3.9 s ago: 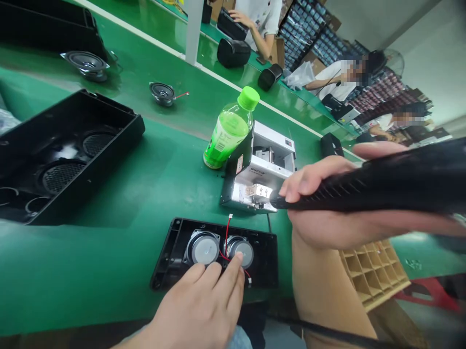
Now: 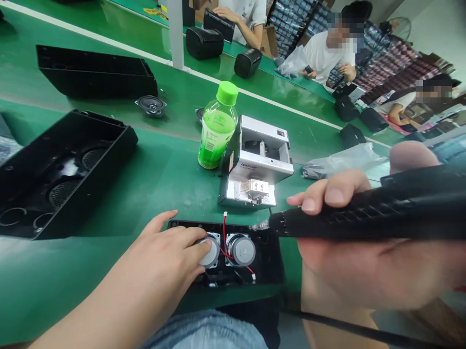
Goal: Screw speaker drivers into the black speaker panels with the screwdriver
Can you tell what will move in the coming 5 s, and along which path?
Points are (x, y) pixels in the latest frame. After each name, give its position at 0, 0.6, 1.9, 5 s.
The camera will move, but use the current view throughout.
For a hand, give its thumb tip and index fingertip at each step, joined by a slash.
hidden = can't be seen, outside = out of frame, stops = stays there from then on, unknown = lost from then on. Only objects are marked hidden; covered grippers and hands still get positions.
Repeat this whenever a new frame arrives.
black electric screwdriver: (379, 208) (348, 201) (305, 226) hidden
black speaker panel with two drivers: (224, 253) (222, 254) (222, 253) (235, 225)
left hand: (199, 251)/(211, 253) (207, 251)/(212, 252) (198, 255)/(207, 258) (243, 107)/(241, 101)

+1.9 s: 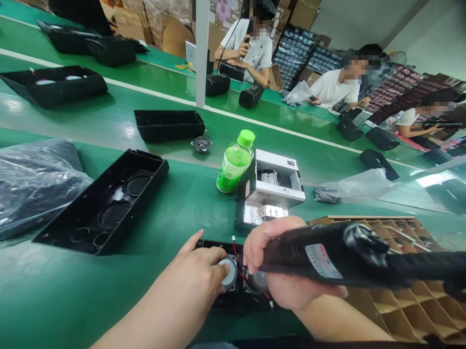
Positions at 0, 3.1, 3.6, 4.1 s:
black electric screwdriver: (320, 254) hidden hidden (431, 258)
black speaker panel with two drivers: (239, 276) (251, 247) stops
speaker driver with red wire: (201, 144) (201, 144) (281, 149) (215, 134)
left hand: (219, 277)/(227, 280) (257, 138)/(255, 132) (271, 162)/(274, 157) (213, 147)/(215, 136)

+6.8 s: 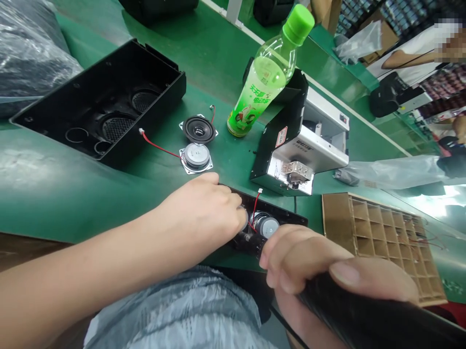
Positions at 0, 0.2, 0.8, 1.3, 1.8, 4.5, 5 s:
black electric screwdriver: (357, 315) (355, 319) hidden outside hidden outside (386, 291)
black speaker panel with two drivers: (255, 225) (255, 223) (249, 224) (267, 226) (264, 231) (270, 231) (261, 226)
left hand: (226, 220)/(229, 226) (227, 220)/(227, 226) (222, 220)/(233, 217) (233, 244)/(225, 179) (233, 252)/(231, 187) (231, 247)/(230, 187) (236, 257)/(238, 187)

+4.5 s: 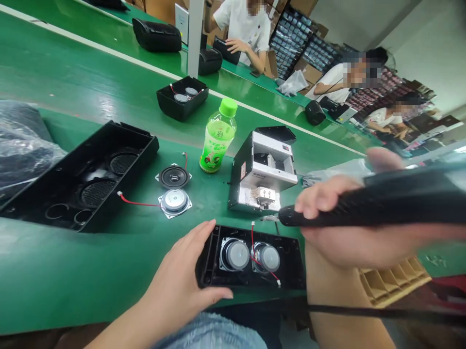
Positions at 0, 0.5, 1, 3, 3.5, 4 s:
black electric screwdriver: (379, 202) (271, 296) (252, 290) hidden (327, 197) (319, 194)
black speaker panel with two drivers: (251, 258) (249, 253) (249, 255) (139, 75) (193, 112) (193, 112)
black speaker panel with grille openings: (87, 176) (87, 176) (87, 176) (87, 176) (152, 226) (217, 275)
left hand: (224, 284)/(210, 223) (230, 294)/(217, 222) (231, 295)/(218, 223) (139, 92)/(127, 85) unknown
right hand: outside/(341, 156) (306, 277)/(269, 308) (277, 256)/(255, 307) unknown

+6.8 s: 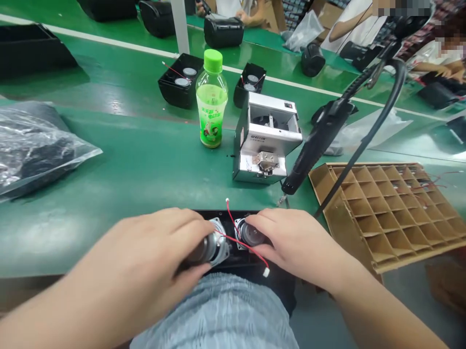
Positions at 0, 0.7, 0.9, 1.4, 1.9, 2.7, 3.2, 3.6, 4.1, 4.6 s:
black electric screwdriver: (317, 143) (317, 143) (317, 143) (317, 143) (317, 143) (317, 143) (317, 143) (317, 143) (350, 133) hidden
black speaker panel with grille openings: (227, 242) (227, 242) (227, 242) (227, 242) (227, 242) (227, 242) (227, 242) (227, 242) (218, 220) (216, 223)
speaker driver with red wire: (209, 244) (213, 234) (209, 236) (211, 235) (213, 234) (215, 232) (214, 234) (200, 211) stops
speaker driver with red wire: (249, 233) (249, 228) (249, 229) (249, 229) (248, 229) (248, 230) (248, 230) (242, 210) stops
left hand: (197, 266)/(203, 244) (209, 243)/(227, 229) (204, 244)/(223, 235) (210, 237)/(224, 230) (206, 233)/(225, 226) (209, 225)/(228, 227) (210, 228)/(225, 229) (193, 234)/(213, 202) (183, 230)/(208, 192) (234, 224)/(242, 222)

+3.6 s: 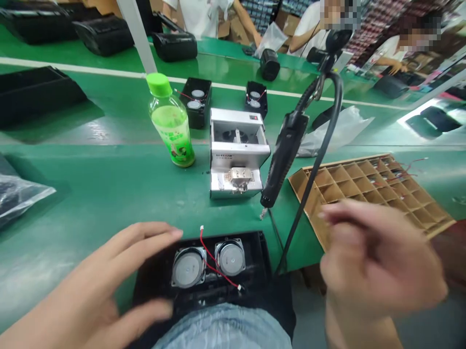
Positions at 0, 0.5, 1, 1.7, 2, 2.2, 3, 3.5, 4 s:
black electric screwdriver: (284, 157) (307, 152) hidden (292, 157) (251, 169) (254, 165) (240, 166) (240, 178) (272, 166)
black speaker panel with grille openings: (206, 273) (197, 249) (197, 251) (198, 254) (198, 258) (196, 255) (196, 256) (202, 251) (201, 254)
left hand: (164, 276)/(183, 236) (158, 268)/(181, 222) (214, 252)/(223, 247) (219, 256)/(223, 246) (213, 253)/(224, 232) (215, 243)/(223, 234) (216, 245)/(224, 237) (215, 248)/(224, 239) (213, 252)/(226, 234)

